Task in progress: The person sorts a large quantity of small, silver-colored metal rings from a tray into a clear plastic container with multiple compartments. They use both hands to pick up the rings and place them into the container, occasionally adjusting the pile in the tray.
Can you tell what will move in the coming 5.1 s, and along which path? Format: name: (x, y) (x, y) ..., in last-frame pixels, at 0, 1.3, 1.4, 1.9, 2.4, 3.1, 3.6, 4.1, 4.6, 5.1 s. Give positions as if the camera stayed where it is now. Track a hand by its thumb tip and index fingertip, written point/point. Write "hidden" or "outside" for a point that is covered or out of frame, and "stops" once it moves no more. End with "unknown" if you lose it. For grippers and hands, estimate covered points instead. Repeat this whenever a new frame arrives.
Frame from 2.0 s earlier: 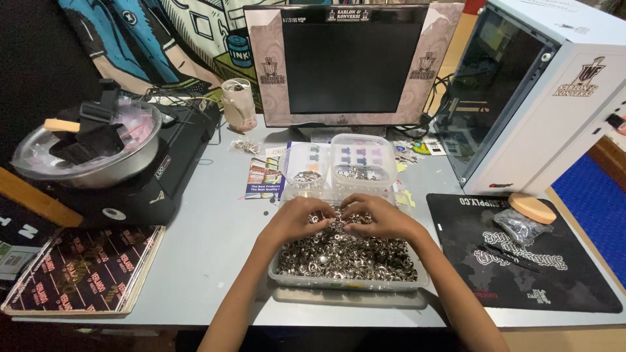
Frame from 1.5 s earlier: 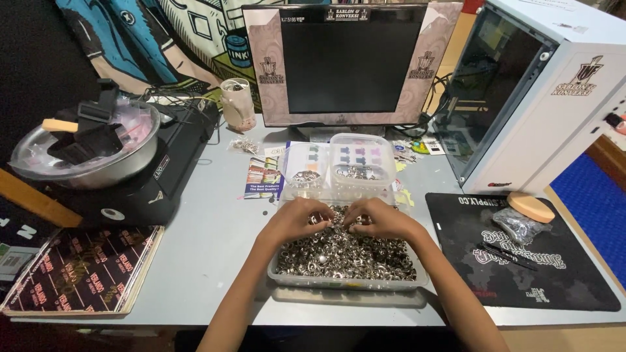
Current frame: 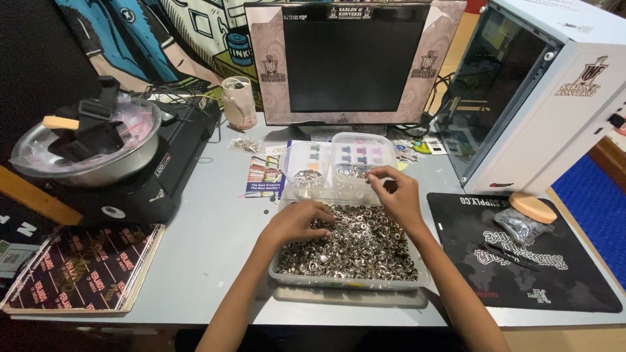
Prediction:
left hand: (329, 235)/(332, 224) (332, 226)/(337, 217) (328, 219)/(333, 208) (328, 216)/(332, 202) (328, 215)/(335, 201) (327, 232)/(331, 227) (324, 241)/(332, 228) (326, 229)/(327, 226) stops
right hand: (367, 179)/(366, 176) (345, 230)/(337, 214) (344, 227)/(336, 212) (343, 231)/(331, 214) (344, 222)/(335, 209) (348, 227)/(341, 219) (350, 239)/(342, 222) (358, 232)/(353, 229) (355, 229)/(350, 225) (351, 222)/(347, 216)

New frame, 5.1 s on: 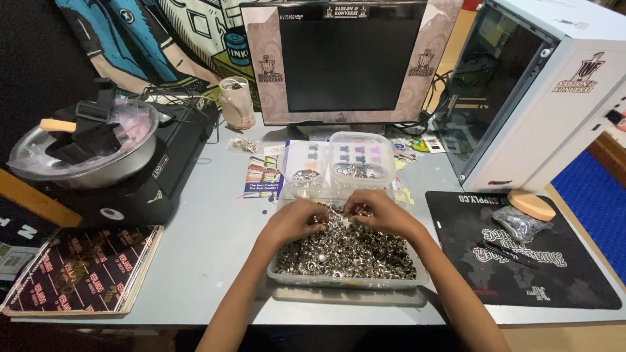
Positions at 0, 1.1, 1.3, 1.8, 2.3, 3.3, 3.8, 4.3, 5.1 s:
small silver metal ring: hidden hidden hidden hidden hidden (336, 217) (298, 176) hidden hidden
left hand: (324, 229)/(324, 225) (324, 229)/(325, 224) (324, 230)/(326, 224) (323, 229)/(324, 226) (324, 228)/(326, 223) (333, 221)/(335, 218) (297, 180)/(297, 176) (303, 182)/(303, 178) (330, 220)/(333, 214)
right hand: (349, 221)/(345, 215) (363, 183)/(366, 148) (356, 193)/(350, 176) (351, 236)/(346, 229) (354, 215)/(350, 211) (344, 221)/(338, 219) (356, 232)/(350, 224) (357, 232)/(353, 229) (344, 216)/(339, 215)

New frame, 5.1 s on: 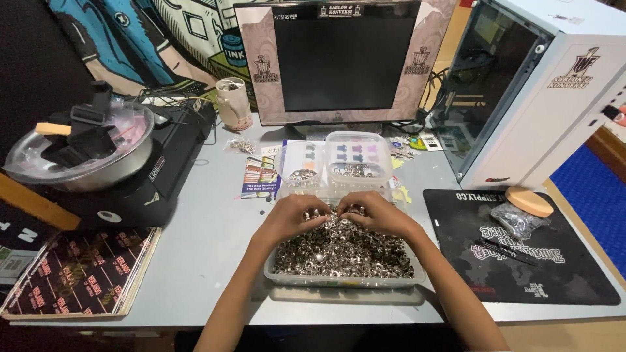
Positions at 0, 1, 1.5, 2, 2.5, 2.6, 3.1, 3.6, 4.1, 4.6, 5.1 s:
small silver metal ring: (331, 215) (293, 175) hidden hidden hidden hidden hidden hidden hidden hidden hidden
handful of silver metal rings: hidden hidden hidden hidden hidden hidden (345, 250) (338, 246) (342, 229) (348, 214) (337, 206)
left hand: (327, 220)/(330, 214) (292, 177)/(290, 176) (291, 178)/(291, 176) (325, 234)/(328, 210) (330, 254)/(312, 224) (333, 256)/(310, 226) (338, 260)/(308, 247) (350, 254)/(319, 240) (338, 228)/(321, 225) (340, 201)/(333, 206) (335, 208)/(338, 199)
right hand: (341, 215)/(336, 215) (343, 217)/(338, 216) (344, 218)/(340, 216) (357, 225)/(352, 219) (366, 235)/(363, 223) (368, 239)/(366, 229) (360, 254)/(362, 241) (343, 237)/(343, 235) (335, 208)/(336, 216) (352, 195)/(352, 198) (350, 206)/(340, 197)

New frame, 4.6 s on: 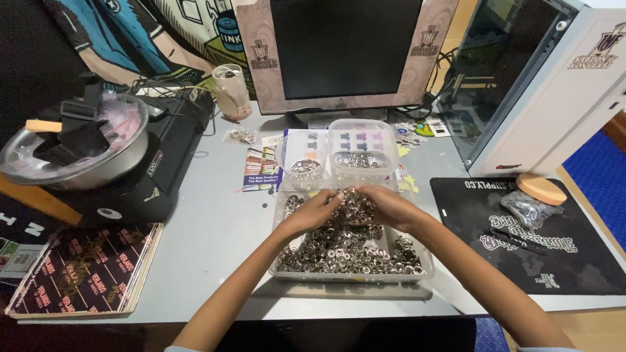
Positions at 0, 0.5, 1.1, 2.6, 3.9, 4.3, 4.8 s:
handful of silver metal rings: (353, 206) (342, 198) hidden hidden hidden hidden hidden
left hand: (345, 193)/(337, 197) (339, 200)/(342, 191) (337, 211)/(336, 205) (343, 199)/(345, 189) (344, 200)/(345, 192) (342, 205)/(342, 196) (333, 239)/(341, 218)
right hand: (356, 188)/(356, 190) (355, 199)/(344, 189) (347, 208)/(335, 198) (350, 195)/(349, 185) (348, 199)/(343, 189) (348, 201)/(345, 195) (360, 187)/(354, 183)

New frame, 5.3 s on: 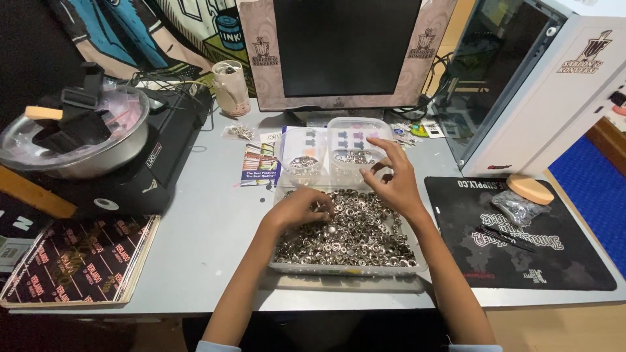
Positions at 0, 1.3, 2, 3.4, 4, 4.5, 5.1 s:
left hand: (327, 222)/(332, 216) (323, 247)/(332, 223) (323, 216)/(327, 211) (343, 204)/(340, 198) (336, 184)/(336, 183) (342, 188)/(343, 180) (342, 199)/(344, 186)
right hand: (364, 170)/(368, 137) (357, 244)/(349, 227) (357, 204)/(351, 199) (341, 206)/(336, 194) (340, 215)/(338, 213) (340, 234)/(336, 221) (342, 208)/(341, 202)

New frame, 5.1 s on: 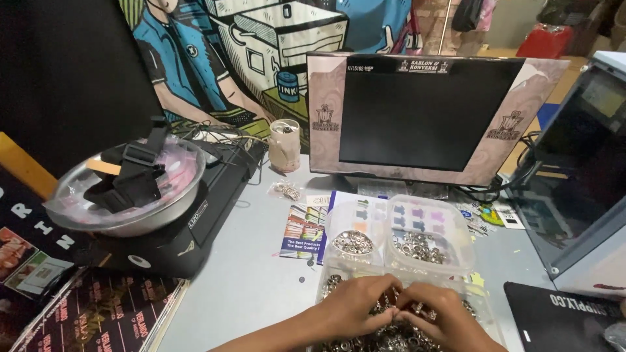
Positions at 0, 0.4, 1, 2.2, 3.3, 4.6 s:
left hand: (398, 314)/(399, 291) (388, 302)/(394, 280) (385, 291)/(386, 285) (381, 332)/(387, 317) (390, 297)/(386, 272) (374, 298)/(381, 281)
right hand: (396, 320)/(394, 311) (395, 294)/(388, 287) (389, 288)/(385, 280) (391, 282)/(392, 283) (390, 288)/(384, 286) (387, 302)/(389, 300)

